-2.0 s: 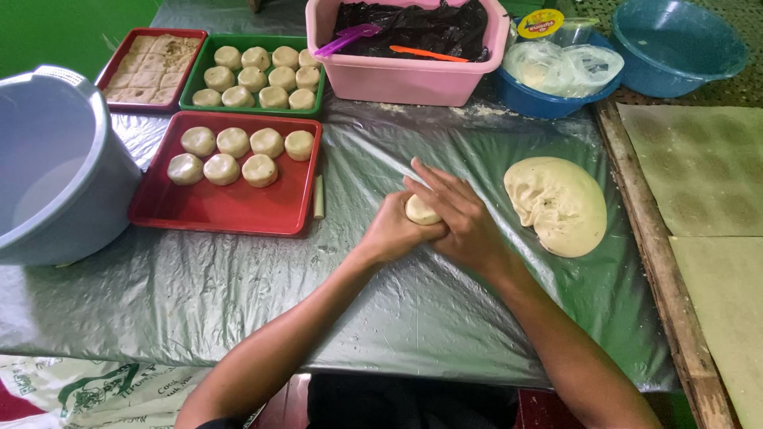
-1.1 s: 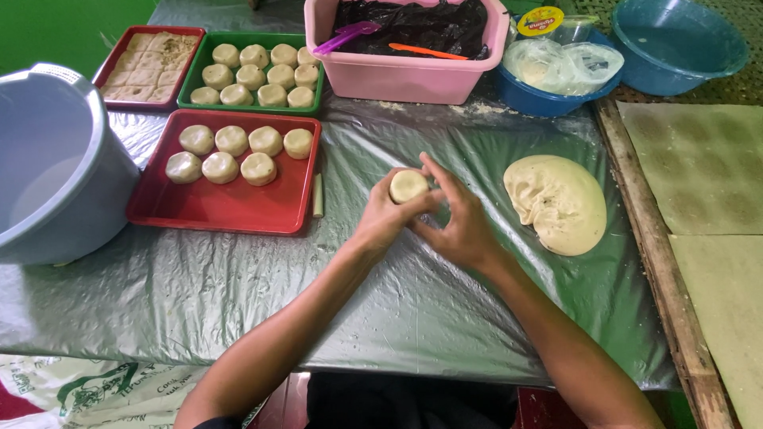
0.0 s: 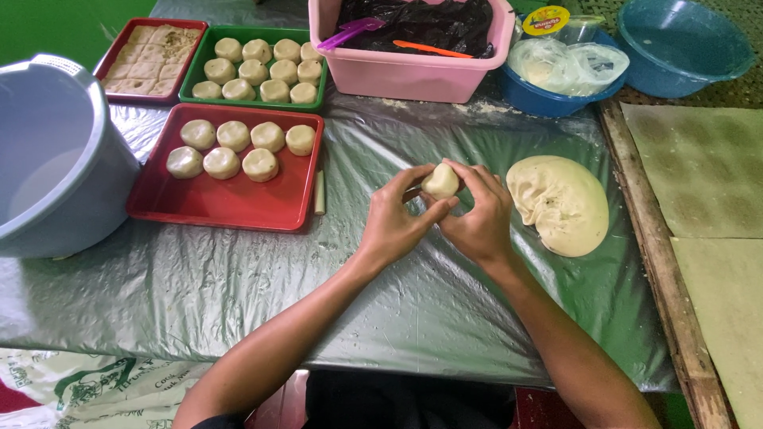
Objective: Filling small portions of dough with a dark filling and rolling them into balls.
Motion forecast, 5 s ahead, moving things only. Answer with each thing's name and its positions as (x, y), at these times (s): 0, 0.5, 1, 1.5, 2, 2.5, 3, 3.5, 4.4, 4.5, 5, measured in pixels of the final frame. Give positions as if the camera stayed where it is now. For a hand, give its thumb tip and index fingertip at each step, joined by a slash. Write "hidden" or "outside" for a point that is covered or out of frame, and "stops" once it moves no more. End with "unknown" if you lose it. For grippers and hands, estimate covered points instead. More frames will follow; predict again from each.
shaped round dough bun: (440, 181) (440, 200) (442, 208) (437, 211) (435, 207) (445, 206) (445, 212) (442, 201) (453, 175) (474, 160) (449, 135)
left hand: (452, 205)/(435, 168) (432, 180)/(442, 199) (446, 207)/(429, 175) (441, 194)/(418, 166) (448, 215)/(429, 164) (448, 208)/(432, 168) (447, 204)/(432, 172) (451, 202)/(428, 168) (438, 194)/(401, 168) (435, 195)/(407, 174) (432, 217)/(419, 191)
right hand: (427, 194)/(443, 161) (401, 217)/(417, 166) (409, 217)/(413, 182) (407, 222)/(413, 199) (410, 224)/(412, 183) (424, 212)/(427, 192) (417, 214)/(422, 207) (420, 211)/(422, 184) (437, 195)/(449, 157) (451, 175)/(474, 134) (417, 171)/(410, 120)

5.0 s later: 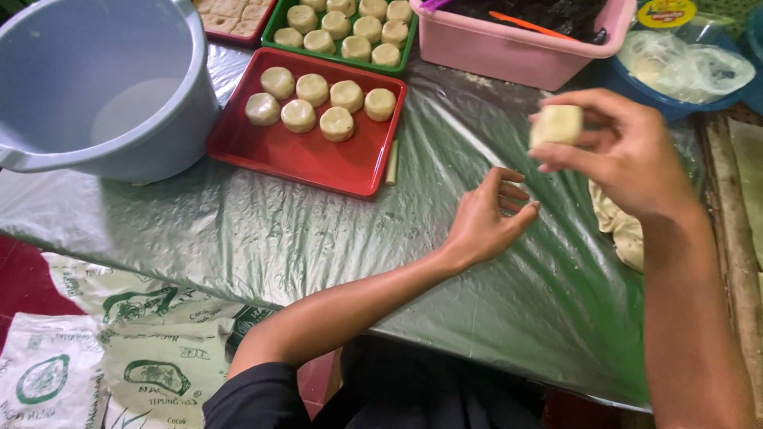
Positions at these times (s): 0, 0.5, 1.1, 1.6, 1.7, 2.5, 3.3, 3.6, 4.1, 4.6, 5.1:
shaped round dough bun: (556, 127) (390, 104) (367, 128) stops
left hand: (533, 210)/(518, 180) (520, 220)/(508, 199) (501, 216)/(491, 216) (520, 226)/(504, 222) (522, 223)/(511, 213) (639, 259)/(639, 237) (630, 254)/(626, 229) (632, 256)/(627, 231) (632, 253)/(631, 229) (667, 263)/(672, 241) (673, 255)/(682, 218)
right hand: (543, 158)/(547, 102) (378, 128)/(383, 95) (364, 140)/(361, 105) (381, 136)/(377, 112) (412, 140)/(409, 115) (703, 203)/(706, 185) (618, 189)/(620, 171) (615, 184)/(621, 181) (652, 185)/(638, 183) (695, 183)/(672, 171) (663, 178)/(665, 180)

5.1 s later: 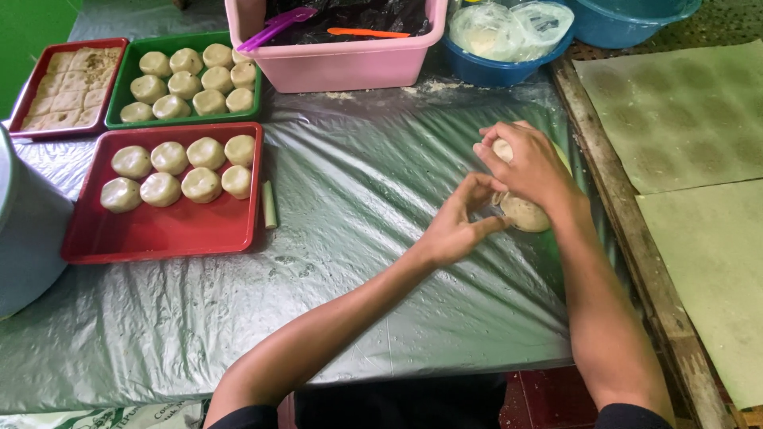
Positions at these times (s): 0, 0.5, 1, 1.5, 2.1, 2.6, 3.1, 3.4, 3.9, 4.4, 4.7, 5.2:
palm-sized dough portion: hidden hidden hidden (508, 147) (526, 150) (520, 156) (513, 181) (519, 185) (522, 193) (512, 161) (475, 159) (434, 166)
left hand: (506, 226)/(502, 188) (491, 204)/(466, 172) (490, 213)/(467, 175) (499, 231)/(481, 164) (504, 238)/(488, 167) (500, 238)/(493, 166) (499, 232)/(484, 172) (499, 230)/(483, 173) (499, 211)/(495, 196) (483, 197)/(484, 185) (490, 199)/(472, 148) (441, 138)/(452, 155)
right hand: (485, 153)/(491, 153) (472, 153)/(489, 158) (469, 136)/(500, 158) (486, 127)/(506, 159) (504, 125)/(516, 160) (497, 133)/(506, 167) (509, 132)/(527, 163) (529, 132)/(538, 161) (543, 137)/(550, 169) (545, 128)/(522, 123) (501, 161)/(481, 117) (432, 195)/(435, 117)

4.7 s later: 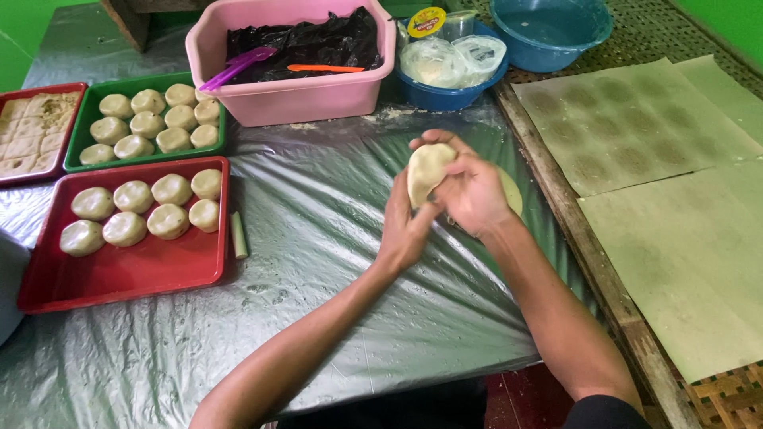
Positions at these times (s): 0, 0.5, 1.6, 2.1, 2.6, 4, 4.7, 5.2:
palm-sized dough portion: (427, 170) (391, 179) (391, 195) (395, 198) (390, 210) (360, 179) stops
left hand: (443, 205)/(424, 161) (395, 153)/(407, 168) (404, 184)/(415, 186) (410, 195)/(419, 191) (395, 180)/(416, 187) (381, 154)/(382, 194) (383, 165)/(384, 195) (387, 164)/(388, 195)
right hand: (449, 171)/(428, 133) (391, 206)/(387, 134) (444, 198)/(442, 191) (450, 183)/(440, 172) (398, 184)/(396, 169) (419, 208)/(415, 204) (414, 186)/(424, 187) (456, 194)/(460, 193)

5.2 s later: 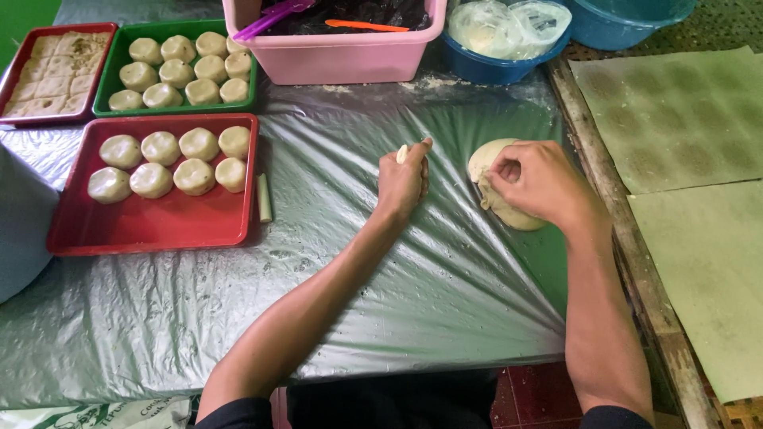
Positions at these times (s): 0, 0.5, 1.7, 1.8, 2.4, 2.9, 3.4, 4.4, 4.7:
palm-sized dough portion: (403, 156) (406, 159) (464, 167) (478, 168) (498, 171) (357, 211) (364, 238) (371, 228) (364, 221)
small dough scrap: hidden hidden hidden hidden hidden hidden hidden (404, 199) (435, 164)
left hand: (427, 141)/(424, 174) (431, 144)/(428, 176) (417, 117)/(492, 148) (424, 118)/(503, 157) (431, 132)/(464, 136) (386, 242)/(391, 205) (390, 211)/(391, 239) (383, 189)/(386, 227) (378, 193)/(383, 211)
right hand: (498, 180)/(502, 179) (486, 184)/(478, 172) (442, 164)/(441, 137) (452, 153)/(452, 146) (500, 127)/(487, 180) (360, 219)/(342, 206) (365, 229)/(356, 225) (408, 195)/(401, 183) (448, 156)/(438, 144)

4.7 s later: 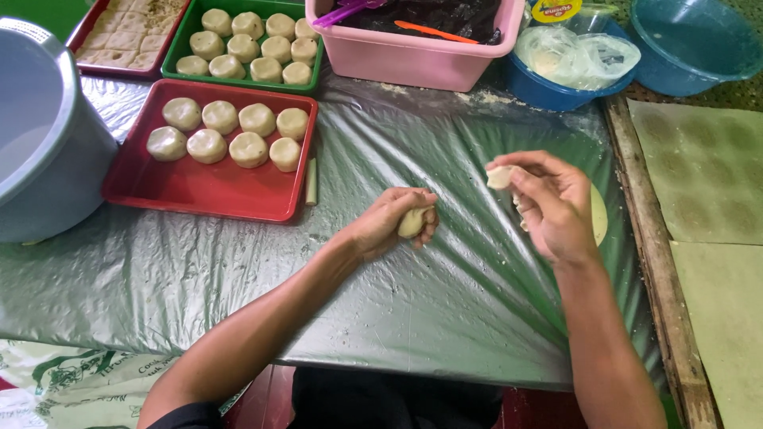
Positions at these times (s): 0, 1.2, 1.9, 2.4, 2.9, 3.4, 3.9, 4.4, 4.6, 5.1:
palm-sized dough portion: (412, 222) (399, 226) (408, 204) (437, 208) (406, 201) (414, 214) (387, 200) (390, 197) (391, 197) hidden
left hand: (432, 196)/(433, 215) (438, 201)/(408, 230) (406, 176)/(426, 191) (426, 181)/(434, 172) (346, 142)/(410, 142) (412, 184)/(417, 136) (370, 165)/(349, 112) (428, 221)/(414, 113) (366, 141)/(341, 93) (456, 176)/(430, 115)
right hand: (516, 172)/(506, 158) (544, 197)/(543, 184) (495, 182)/(497, 171) (423, 225)/(424, 176) (386, 191)/(382, 178) (420, 182)/(441, 114) (392, 215)/(389, 155) (435, 164)/(378, 161) (439, 181)/(379, 162) (455, 154)/(403, 139)

